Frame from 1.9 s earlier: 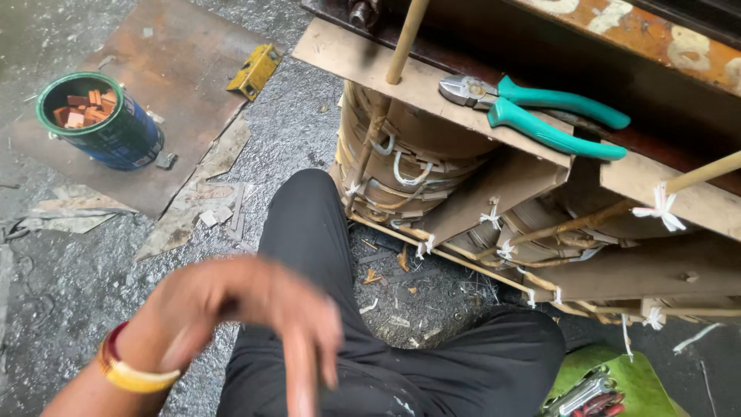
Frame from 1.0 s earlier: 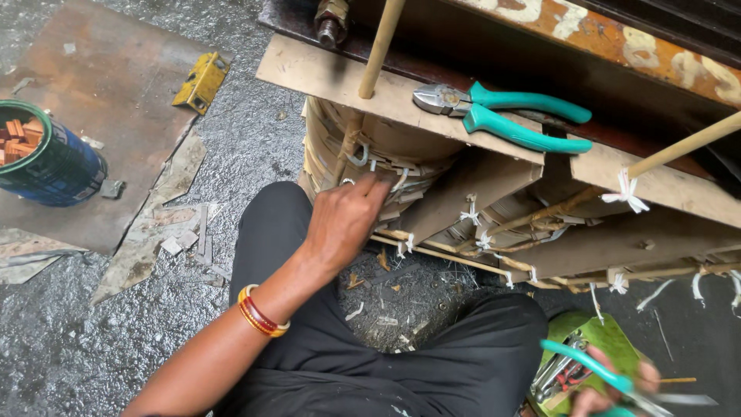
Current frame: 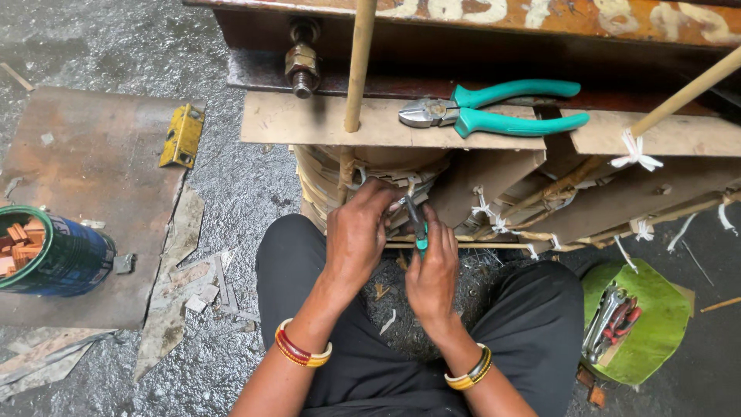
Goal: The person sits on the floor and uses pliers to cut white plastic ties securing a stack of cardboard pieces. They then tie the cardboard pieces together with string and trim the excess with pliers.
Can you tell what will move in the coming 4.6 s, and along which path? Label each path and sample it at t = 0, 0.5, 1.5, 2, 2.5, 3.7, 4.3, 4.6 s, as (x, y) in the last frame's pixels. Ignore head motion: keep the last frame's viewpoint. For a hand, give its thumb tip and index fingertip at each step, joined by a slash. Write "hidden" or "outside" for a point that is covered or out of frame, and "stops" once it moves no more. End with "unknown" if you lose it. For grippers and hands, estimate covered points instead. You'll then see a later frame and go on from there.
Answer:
teal-handled needle-nose pliers: (418, 226) (425, 228) (424, 227) (422, 244) (415, 264) (401, 249) (388, 243) (403, 277)
left hand: (381, 213)/(402, 189) (380, 211)/(401, 190) (390, 199)/(407, 178) (384, 208)/(406, 185) (382, 209)/(404, 187) (370, 215)/(401, 193) stops
right hand: (419, 245)/(428, 203) (430, 254)/(441, 209) (428, 252)/(442, 223) (414, 249)/(426, 243) (414, 277)/(390, 272) (393, 258)/(371, 266) (386, 252)/(369, 268) (388, 289)/(384, 296)

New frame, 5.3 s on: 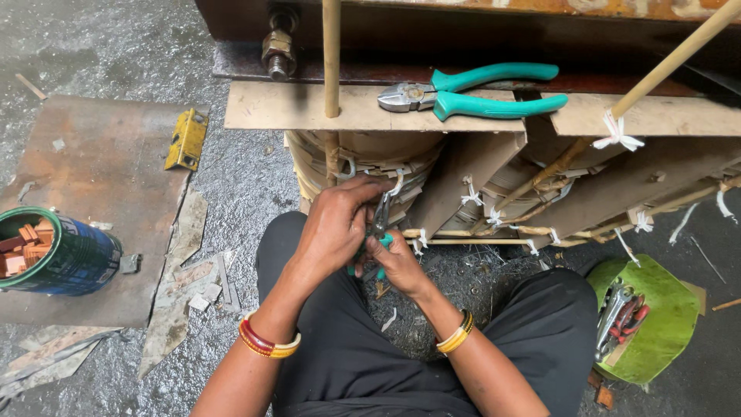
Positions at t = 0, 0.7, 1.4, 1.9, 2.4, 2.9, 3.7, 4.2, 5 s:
teal-handled needle-nose pliers: (380, 233) (376, 209) (374, 230) (429, 202) (473, 184) (418, 206) (424, 306) (411, 275) (400, 255)
left hand: (357, 209)/(390, 182) (361, 207)/(390, 182) (358, 210)/(387, 183) (363, 203)/(387, 181) (400, 218)/(393, 198) (402, 211)/(398, 196) (404, 289)/(408, 274) (367, 208)/(385, 183) (387, 194)/(391, 184)
right hand: (370, 239)/(355, 255) (326, 235)/(326, 209) (364, 233)/(357, 237) (437, 210)/(463, 209) (443, 209)/(452, 194) (438, 239)/(465, 178) (484, 312)/(426, 306) (413, 293)/(390, 299) (403, 266)/(375, 283)

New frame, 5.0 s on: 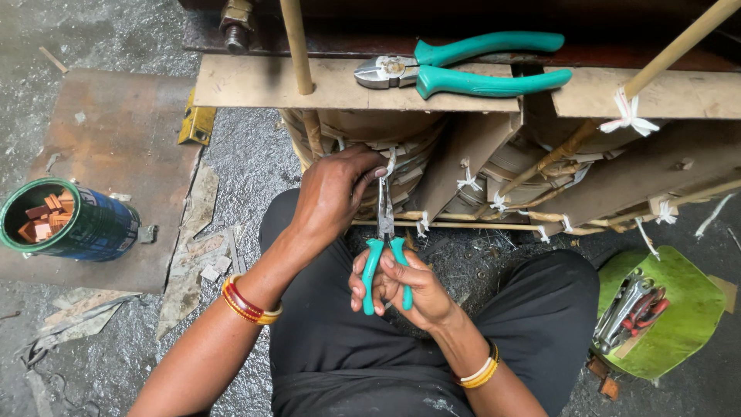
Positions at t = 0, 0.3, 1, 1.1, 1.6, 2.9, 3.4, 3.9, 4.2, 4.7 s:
teal-handled needle-nose pliers: (386, 241) (384, 241) (413, 233) (412, 231) (379, 244) (372, 241) (389, 238) (380, 244) (381, 243) (372, 238)
right hand: (388, 253)/(359, 269) (386, 254)/(357, 272) (410, 250)/(419, 248) (412, 250)/(422, 246) (380, 261)/(352, 272) (373, 244)/(353, 271) (383, 256)/(368, 262) (378, 259)/(361, 278) (387, 258)/(368, 283) (374, 257)/(354, 276)

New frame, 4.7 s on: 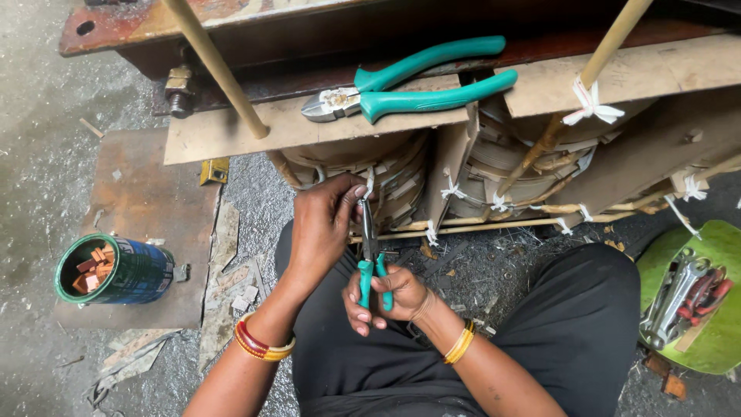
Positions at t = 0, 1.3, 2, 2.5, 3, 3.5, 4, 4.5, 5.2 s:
teal-handled needle-nose pliers: (372, 259) (383, 259) (377, 259) (419, 240) (392, 259) (384, 260) (389, 252) (391, 263) (413, 261)
left hand: (360, 186)/(366, 190) (363, 189)/(366, 187) (364, 190)/(363, 188) (367, 193)/(364, 189) (362, 193)/(361, 189) (364, 194)/(364, 190) (365, 193)/(363, 189) (363, 194)/(362, 190) (341, 221)/(360, 194)
right hand: (376, 278)/(359, 300) (380, 274)/(369, 304) (385, 263)/(366, 301) (435, 253)/(450, 242) (394, 273)/(380, 292) (385, 275)/(373, 301) (384, 267)/(387, 277) (386, 278)/(379, 285) (403, 273)/(391, 282)

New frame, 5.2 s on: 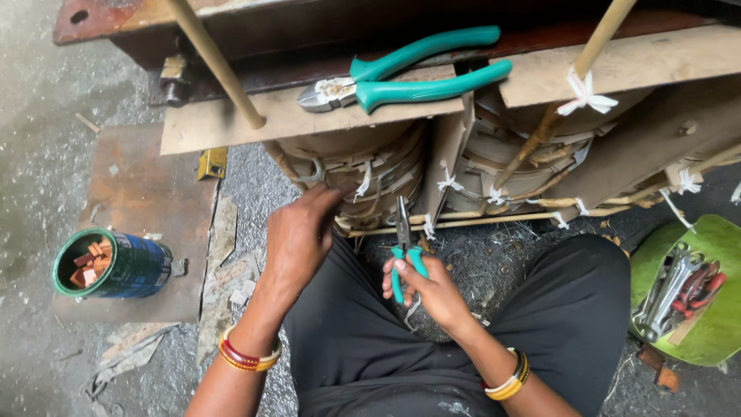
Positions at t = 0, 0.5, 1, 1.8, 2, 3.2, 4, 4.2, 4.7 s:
teal-handled needle-nose pliers: (405, 248) (416, 287) outside (732, 252) (721, 273) stops
left hand: (334, 209)/(352, 183) (358, 227)/(348, 211) (342, 231)/(339, 223) (323, 218)/(311, 211) (345, 218)/(336, 217) (375, 194)/(368, 187) (396, 191)/(391, 186) (394, 194)/(392, 190) (400, 202)/(397, 188)
right hand: (398, 262)/(387, 272) (417, 294)/(411, 305) outside (645, 260)/(669, 247) (673, 281)/(688, 265) (628, 135)/(663, 114) (463, 224)/(476, 211) stops

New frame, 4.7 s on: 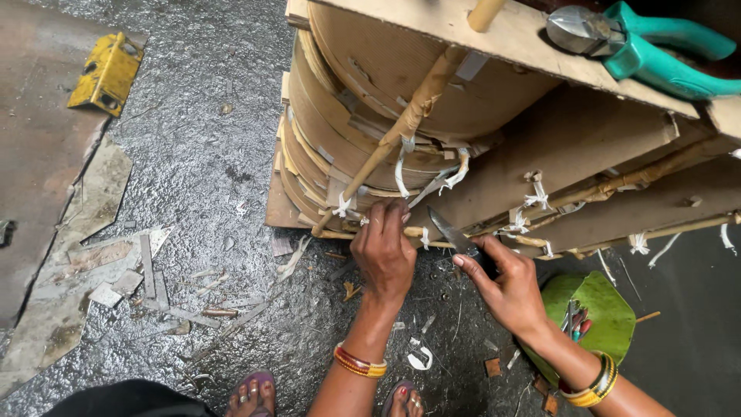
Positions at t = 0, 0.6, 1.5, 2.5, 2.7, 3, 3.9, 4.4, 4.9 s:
small steel knife: (457, 240) (454, 236) (409, 207) (411, 212) (402, 208) (403, 213) (400, 217) (407, 222) (402, 218)
left hand: (396, 219)/(401, 203) (398, 232)/(396, 227) (379, 225)/(392, 207) (378, 230)/(391, 209) (377, 230)/(390, 209) (380, 226)/(392, 211) (377, 221)/(382, 211) stops
right hand: (458, 260)/(469, 248) (453, 253)/(466, 244) (422, 221)/(428, 230) (412, 220)/(427, 229) (402, 212)/(428, 229) (402, 220)/(430, 239) (413, 218)/(416, 228) (414, 221)/(417, 232) (414, 224)/(414, 235)

